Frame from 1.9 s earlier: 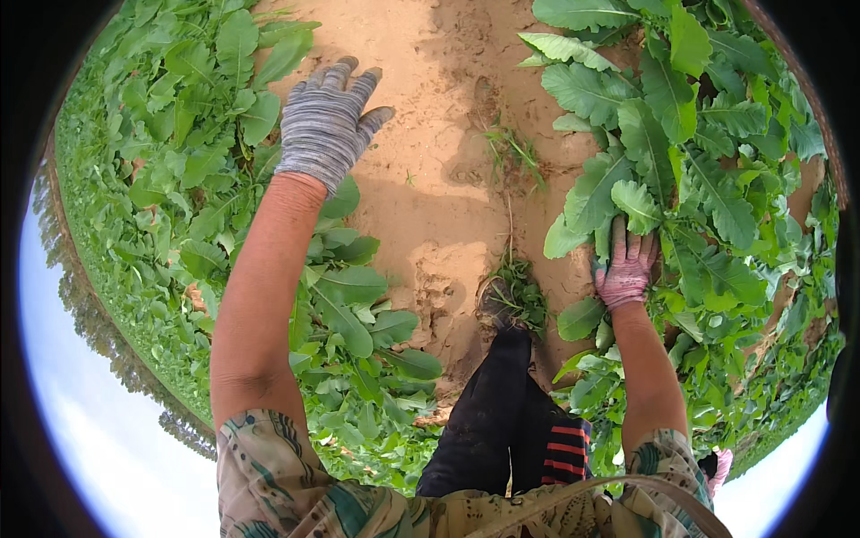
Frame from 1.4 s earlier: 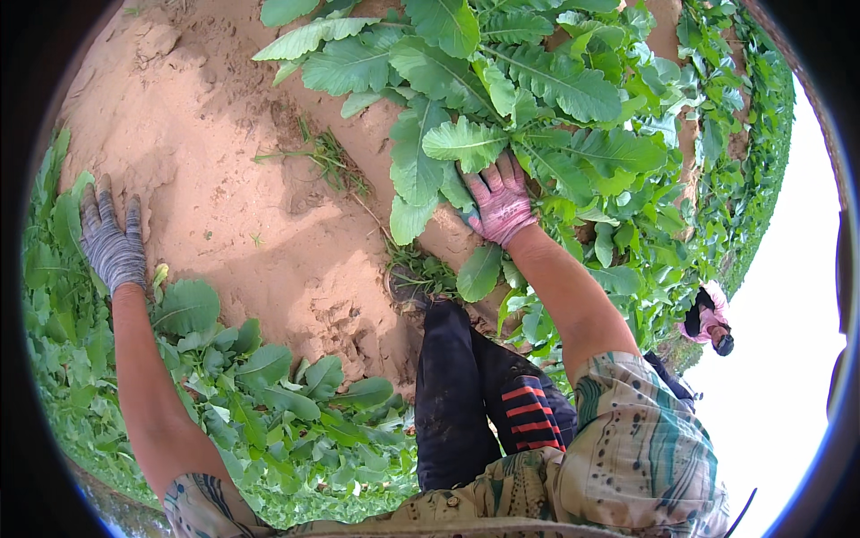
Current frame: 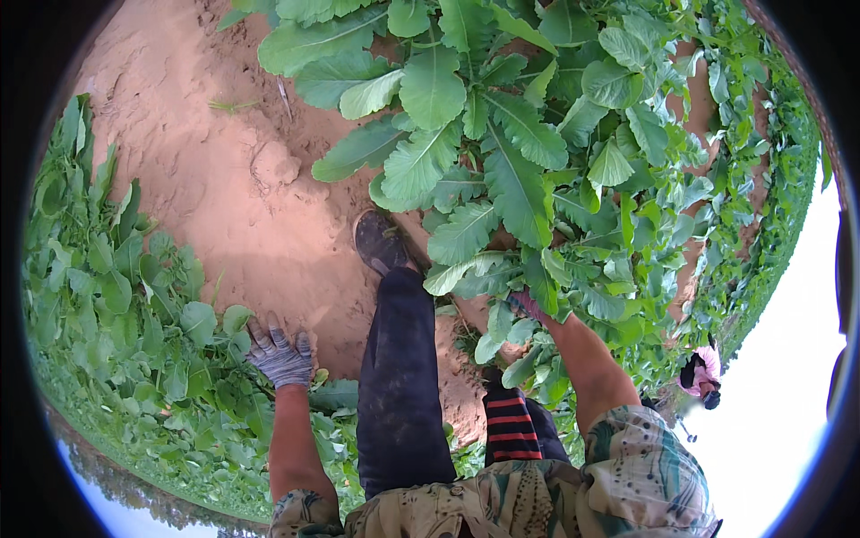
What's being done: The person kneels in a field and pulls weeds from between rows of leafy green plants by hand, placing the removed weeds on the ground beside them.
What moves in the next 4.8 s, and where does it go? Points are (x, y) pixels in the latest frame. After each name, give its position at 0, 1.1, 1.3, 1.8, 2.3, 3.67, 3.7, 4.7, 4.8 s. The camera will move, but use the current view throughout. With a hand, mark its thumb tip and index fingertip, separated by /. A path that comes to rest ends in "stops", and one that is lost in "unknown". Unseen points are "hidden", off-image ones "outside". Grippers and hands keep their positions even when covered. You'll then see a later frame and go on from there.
left hand: (302, 330)/(269, 310) (250, 274)/(228, 260) (237, 264)/(218, 251) (214, 260)/(199, 251) (160, 250)/(152, 239) (506, 204)/(509, 165) (509, 211)/(513, 172) (506, 268)/(502, 221) (506, 270)/(503, 222)
right hand: (505, 285)/(507, 289) (495, 266)/(496, 256) (497, 277)/(501, 262) (578, 306)/(586, 300) (546, 326)/(558, 315) (635, 247)/(639, 220) (634, 219)/(635, 193) (585, 112)/(587, 114) (585, 113)/(582, 114)

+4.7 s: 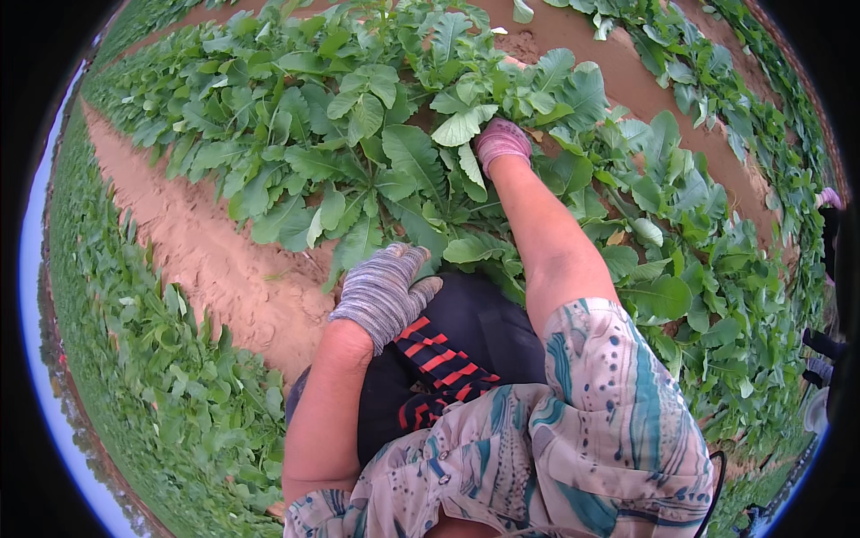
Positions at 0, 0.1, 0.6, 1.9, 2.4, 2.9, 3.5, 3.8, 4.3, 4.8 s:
tall leafy weed with thick stem: (403, 34) (403, 34) (403, 34) (429, 35) (467, 48) (475, 73) (467, 17) (262, 243) (276, 258) (276, 258)
left hand: (436, 283)/(419, 253) (436, 284)/(419, 253) (442, 290)/(428, 260) (454, 309)/(444, 284) (454, 304)/(442, 281) (448, 306)/(435, 282) (454, 319)/(442, 299) (415, 321)/(405, 306) (282, 343)/(262, 333) (285, 349)/(264, 337)
right hand: (478, 131)/(491, 130) (481, 132)/(489, 133) (498, 131)/(496, 132) (410, 109)/(419, 115) (405, 109)/(411, 120) (415, 101)/(405, 118) (298, 86)/(306, 124) (276, 280)/(288, 245) (367, 91)/(372, 86) (352, 116)/(354, 102)

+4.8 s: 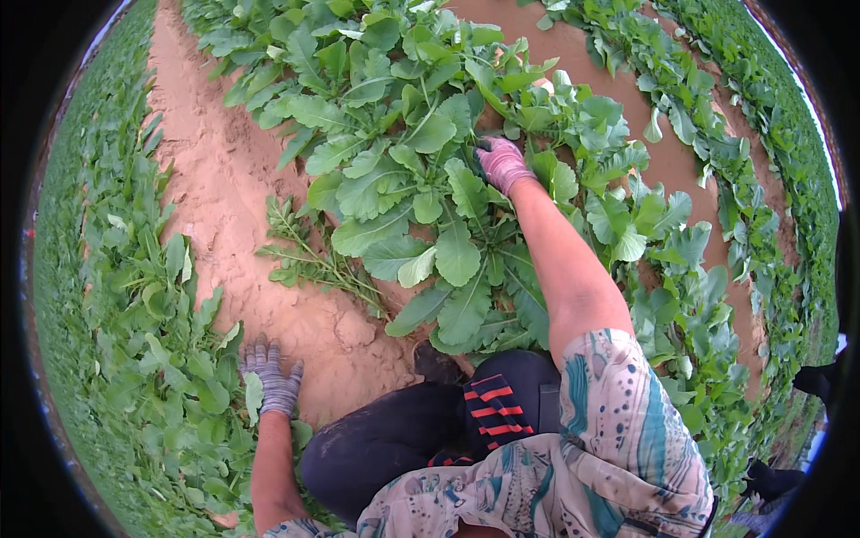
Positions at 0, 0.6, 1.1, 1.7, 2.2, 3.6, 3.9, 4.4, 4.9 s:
thin grass weed: hidden hidden (457, 81) (444, 78) (456, 94) (348, 337) stops
small leafy weed with soil clump: hidden hidden hidden hidden hidden (569, 147) (552, 140) (573, 159) (336, 290)
right hand: (472, 150)/(476, 136) (483, 148)/(472, 151) (442, 85)/(451, 80) (429, 87)/(435, 83) (440, 94)/(444, 90) (531, 176)/(542, 172) (531, 144)/(551, 152) (578, 167)/(566, 183) (407, 271)/(399, 253)

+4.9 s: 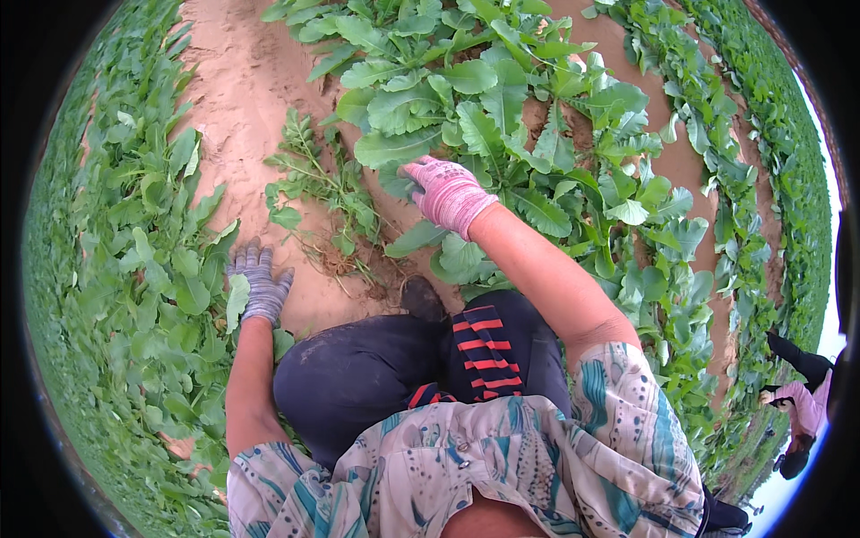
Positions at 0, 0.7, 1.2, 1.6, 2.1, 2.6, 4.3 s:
bunch of pale green weeds: hidden hidden hidden hidden (243, 402) (246, 390) (221, 371)
left hand: (286, 272)/(267, 247) (293, 268)/(272, 245) (262, 244)/(255, 233) (192, 377)/(195, 375) (248, 408)/(239, 403) (256, 401)/(251, 393) (238, 377)/(234, 378)
right hand: (419, 195)/(414, 178) (455, 170)/(465, 164) (474, 298)/(450, 258) (498, 300)/(491, 282) (500, 295)/(493, 280) unknown

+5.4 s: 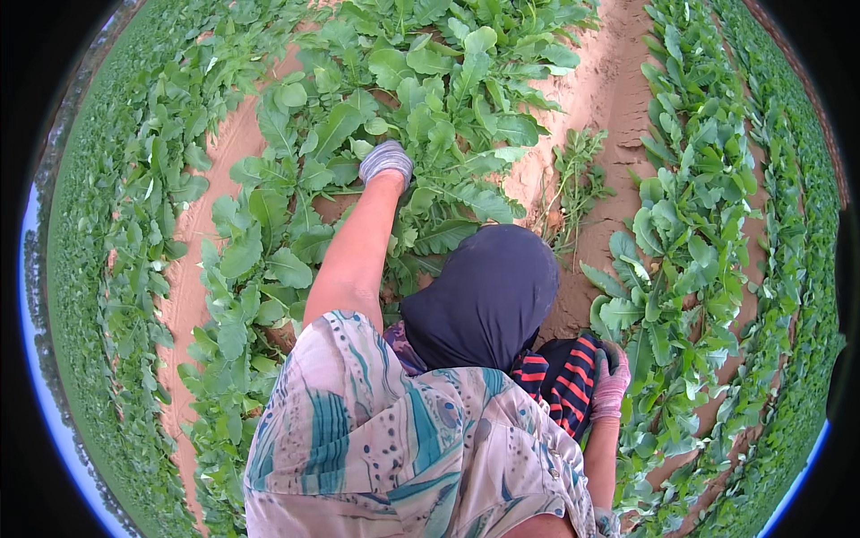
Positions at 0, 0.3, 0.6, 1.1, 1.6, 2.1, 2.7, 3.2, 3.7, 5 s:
bunch of pale green weeds: (383, 145) (374, 156) (343, 151) (300, 182) (310, 180) (547, 241) stops
left hand: (399, 159)/(395, 155) (391, 164)/(385, 163) (363, 148)/(362, 161) (329, 186)/(320, 185) (336, 182)/(329, 184) (516, 133)/(513, 112) (413, 153)/(413, 130) (406, 164)/(389, 165) (404, 140)/(406, 128) (402, 148)/(402, 144)

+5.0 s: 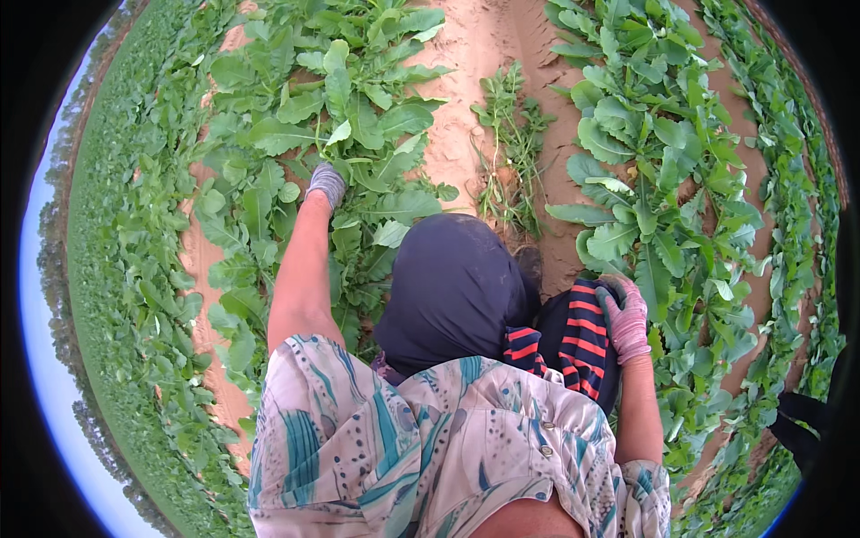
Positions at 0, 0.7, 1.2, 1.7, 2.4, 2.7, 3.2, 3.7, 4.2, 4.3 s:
bunch of long-bladed grass weeds: (327, 161) (311, 196) (289, 156) (315, 138) (280, 136) (518, 164) stops
left hand: (338, 184)/(337, 179) (326, 188)/(321, 178) (303, 161)/(301, 162) (331, 133)/(335, 139) (320, 116)/(312, 100) (452, 139)/(456, 98) (355, 236)/(351, 226) (430, 203)/(446, 182) (409, 170)/(409, 168) (409, 178)/(408, 177)

